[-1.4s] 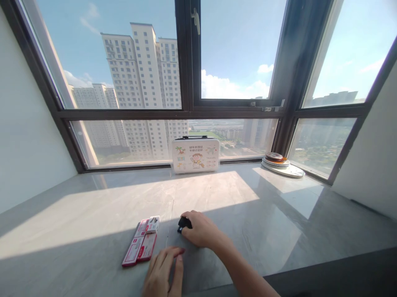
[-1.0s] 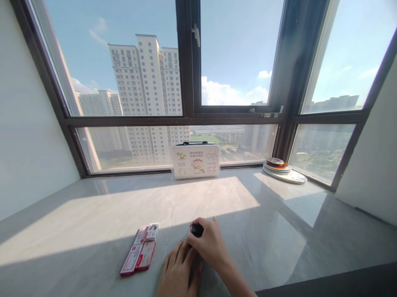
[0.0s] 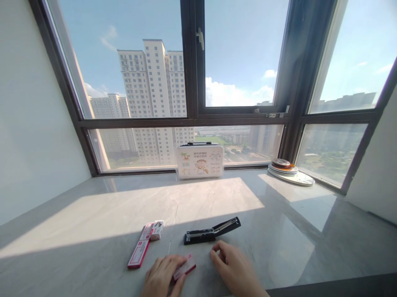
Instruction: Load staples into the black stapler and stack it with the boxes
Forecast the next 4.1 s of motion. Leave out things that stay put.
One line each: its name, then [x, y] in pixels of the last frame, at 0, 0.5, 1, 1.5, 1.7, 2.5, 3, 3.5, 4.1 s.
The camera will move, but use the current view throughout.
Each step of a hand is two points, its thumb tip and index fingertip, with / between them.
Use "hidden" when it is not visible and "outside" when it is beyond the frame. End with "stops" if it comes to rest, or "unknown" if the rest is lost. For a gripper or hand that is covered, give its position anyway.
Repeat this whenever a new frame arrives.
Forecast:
black stapler: [212, 233] [212, 233] [212, 233] [212, 233] [212, 233] [210, 239] [212, 238] [206, 241] [218, 233]
red and white staple box: [182, 252] [213, 255] [202, 257] [212, 255] [214, 258] [209, 259] [209, 259] [209, 259] [212, 260]
silver strip of staples: hidden hidden hidden [221, 252] [214, 255] [198, 243] hidden hidden hidden
right hand: [214, 252]/[215, 260] [225, 245]/[229, 248] [209, 254]/[205, 253] [227, 265]/[223, 250] [223, 269]/[220, 255] [199, 243]/[196, 242] [211, 250]/[208, 249] unknown

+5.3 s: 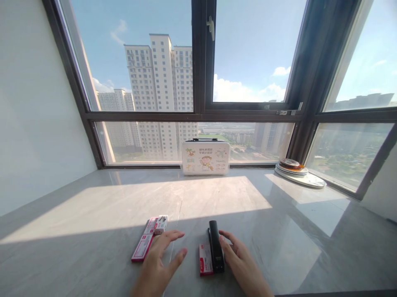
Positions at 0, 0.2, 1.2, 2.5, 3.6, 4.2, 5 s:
pink and white staple box: [142, 247] [141, 247] [206, 256] hidden hidden hidden hidden
pink and white staple box: [151, 225] [151, 225] [151, 225] [206, 251] [203, 247] [204, 248] [204, 252]
small white printed box: [161, 224] [161, 224] [161, 224] [161, 224] [197, 227] [202, 226] [199, 229]
left hand: [180, 253]/[181, 234] [145, 257]/[148, 240] [210, 281]/[209, 242] [209, 277]/[212, 236] [196, 222]/[191, 241] [200, 225]/[197, 242] [198, 240]/[197, 260]
right hand: [221, 236]/[217, 233] [221, 238]/[218, 234] [216, 247]/[219, 233] [215, 248]/[214, 239] [213, 275]/[211, 244] [213, 270]/[207, 240] [210, 277]/[207, 251]

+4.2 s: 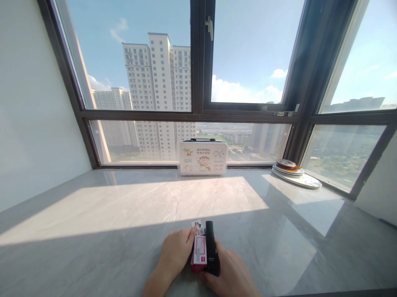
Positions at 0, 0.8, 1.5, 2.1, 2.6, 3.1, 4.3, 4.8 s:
black stapler: [212, 247] [210, 248] [209, 247] [208, 245] [209, 244] [209, 242] [251, 228] [268, 227]
pink and white staple box: [200, 250] [200, 254] [199, 254] [199, 254] [199, 253] [199, 249] [246, 234] [263, 232]
small white printed box: [198, 228] [196, 231] [194, 231] [195, 230] [196, 229] [196, 227] [236, 217] [251, 216]
left hand: [196, 226]/[193, 244] [194, 242]/[193, 263] [195, 244]/[194, 265] [195, 242]/[192, 267] [196, 231]/[193, 251] [193, 220]/[190, 236] [245, 224]/[240, 228] [254, 217]/[249, 230]
right hand: [208, 273]/[203, 242] [206, 281]/[203, 253] [206, 282]/[203, 256] [214, 279]/[204, 260] [208, 278]/[202, 253] [209, 277]/[204, 253] [254, 253]/[247, 242] [275, 251]/[268, 234]

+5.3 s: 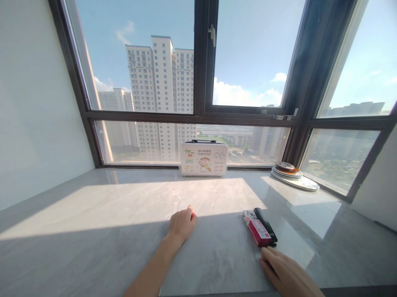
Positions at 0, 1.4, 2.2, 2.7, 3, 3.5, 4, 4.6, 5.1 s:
black stapler: [265, 226] [265, 226] [265, 226] [265, 226] [265, 226] [265, 226] [265, 226] [217, 229] [221, 238]
pink and white staple box: [260, 231] [260, 231] [260, 231] [260, 231] [260, 231] [260, 231] [260, 231] [207, 232] [187, 231]
small white printed box: [249, 217] [249, 217] [249, 217] [249, 217] [249, 217] [249, 217] [249, 217] [208, 215] [199, 216]
left hand: [196, 215]/[193, 215] [199, 235]/[201, 217] [201, 243]/[200, 225] [201, 243]/[200, 224] [201, 243]/[200, 225] [202, 245]/[200, 227] [202, 244]/[200, 226] [197, 228]/[193, 221] [193, 231]/[191, 223]
right hand: [260, 260]/[266, 270] [211, 239]/[212, 221] [211, 241]/[211, 223] [211, 241]/[212, 224] [211, 242]/[211, 224] [211, 243]/[212, 225] [262, 210]/[263, 205] [218, 216]/[215, 219] [224, 225]/[222, 225]

